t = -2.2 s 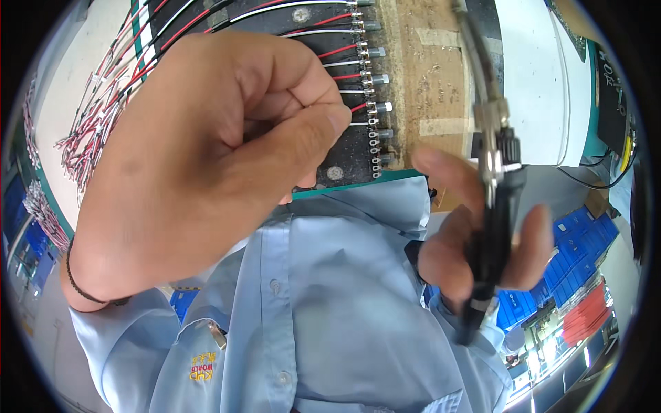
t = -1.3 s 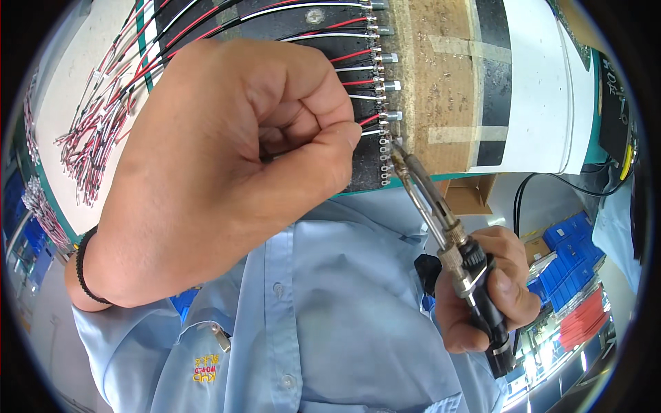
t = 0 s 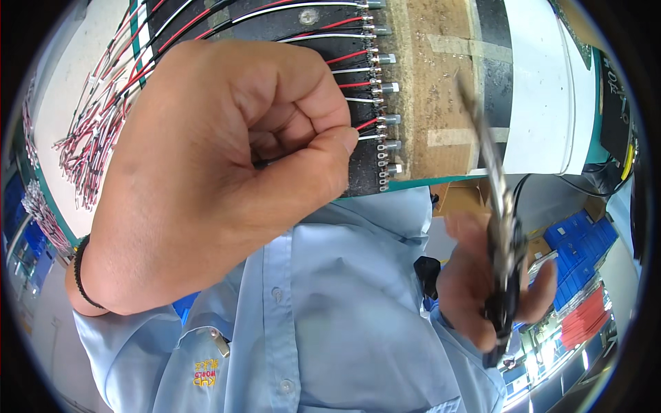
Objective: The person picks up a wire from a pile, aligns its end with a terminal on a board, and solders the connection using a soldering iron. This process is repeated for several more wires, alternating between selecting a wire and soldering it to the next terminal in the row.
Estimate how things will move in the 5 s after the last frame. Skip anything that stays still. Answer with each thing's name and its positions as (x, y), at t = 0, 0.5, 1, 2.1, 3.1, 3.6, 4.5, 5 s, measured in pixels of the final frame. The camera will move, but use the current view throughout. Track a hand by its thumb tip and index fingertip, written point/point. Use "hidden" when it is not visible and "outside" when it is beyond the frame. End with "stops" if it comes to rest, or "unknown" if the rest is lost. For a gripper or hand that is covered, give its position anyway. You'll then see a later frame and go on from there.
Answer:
soldering iron with solder feeder: (503, 232) (447, 160) (451, 164) (476, 282) (504, 255) (484, 266) (455, 270) (494, 241)
red and white wire pair: (364, 129) (355, 107) (244, 126) stops
red and white wire pair: hidden hidden hidden (171, 209) (299, 304) (295, 308) (277, 297) (306, 269)
left hand: (335, 140)/(326, 146) (332, 128)/(313, 130) (72, 107)/(72, 82) (105, 204)/(98, 200) (335, 302)/(339, 284) (338, 290)/(336, 265) (323, 282)/(314, 271) (347, 258)/(340, 245)
right hand: (452, 309)/(500, 255) (390, 180)/(401, 185) (404, 158)/(408, 145) (329, 285)/(464, 238) (378, 301)/(448, 297) (369, 291)/(439, 289) (355, 285)/(409, 298) (376, 257)/(468, 259)

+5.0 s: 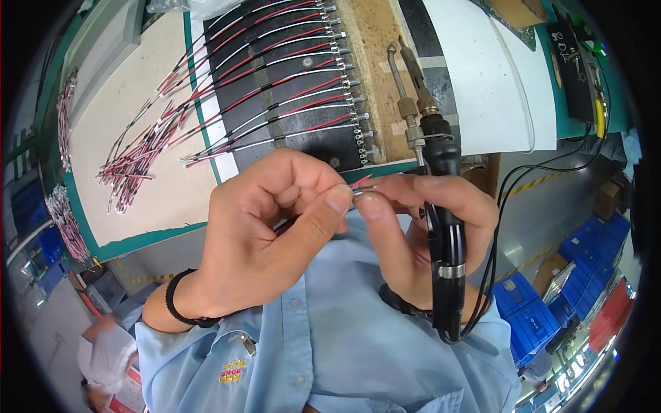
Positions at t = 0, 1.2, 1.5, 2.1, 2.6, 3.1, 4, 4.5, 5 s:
soldering iron with solder feeder: (441, 170) (451, 220) (436, 218) (434, 215) (439, 221) (432, 220) (437, 228) stops
red and white wire pair: (310, 209) (351, 151) (352, 152) (356, 153) (356, 152) (355, 151) (356, 152) (354, 150) (354, 145)
left hand: (338, 200)/(334, 195) (338, 142)/(328, 152) (337, 146)/(329, 154) (337, 146)/(327, 155) (335, 145)/(328, 153) (340, 143)/(333, 152) (332, 152)/(325, 157) (339, 148)/(329, 150) unknown
right hand: (363, 210)/(416, 175) (448, 315)/(483, 223) (432, 302)/(455, 218) (438, 298)/(457, 216) (447, 309)/(467, 226) (438, 302)/(455, 225) (445, 309)/(462, 234) (435, 310)/(453, 232) (440, 313)/(458, 232)

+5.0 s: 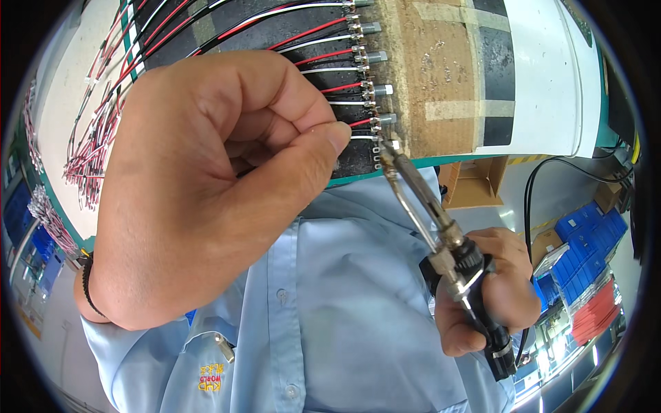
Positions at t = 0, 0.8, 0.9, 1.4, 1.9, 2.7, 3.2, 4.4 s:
soldering iron with solder feeder: (463, 260) (489, 190) (503, 209) (534, 247) (496, 326) (465, 254) (454, 221) (473, 272)
red and white wire pair: (360, 122) (362, 110) (338, 116) (241, 146) (241, 146) (241, 146) (241, 146) hidden
red and white wire pair: hidden hidden hidden (102, 87) (51, 150) (293, 302) (285, 286) (366, 154)
right hand: (446, 362)/(492, 285) (414, 226)/(453, 191) (432, 230)/(472, 193) (491, 266)/(547, 217) (417, 342)/(539, 232) (376, 280)/(441, 296) (378, 267)/(394, 274) (454, 361)/(513, 295)

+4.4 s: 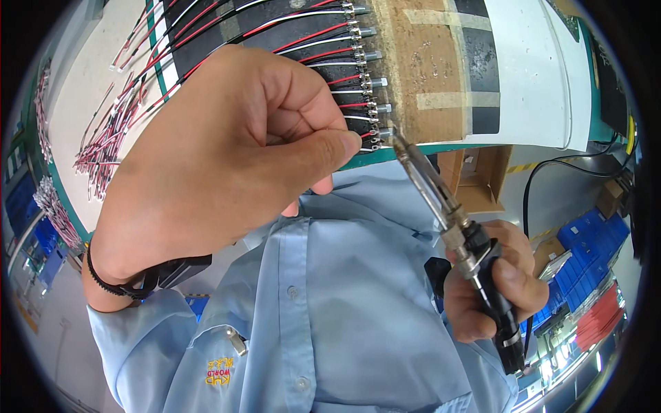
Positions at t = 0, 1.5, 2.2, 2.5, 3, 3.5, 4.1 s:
soldering iron with solder feeder: (471, 250) (459, 248) (462, 247) (473, 246) (466, 253) (454, 253) (462, 253)
left hand: (341, 146)/(328, 157) (354, 143)/(337, 157) (346, 148)/(333, 160) (356, 149)/(338, 160) (348, 152)/(335, 161) stops
right hand: (457, 343)/(511, 268) (454, 341)/(492, 269) (454, 347)/(495, 272) (466, 350)/(510, 271) (461, 353)/(498, 278) (446, 341)/(487, 274) (452, 347)/(494, 280)

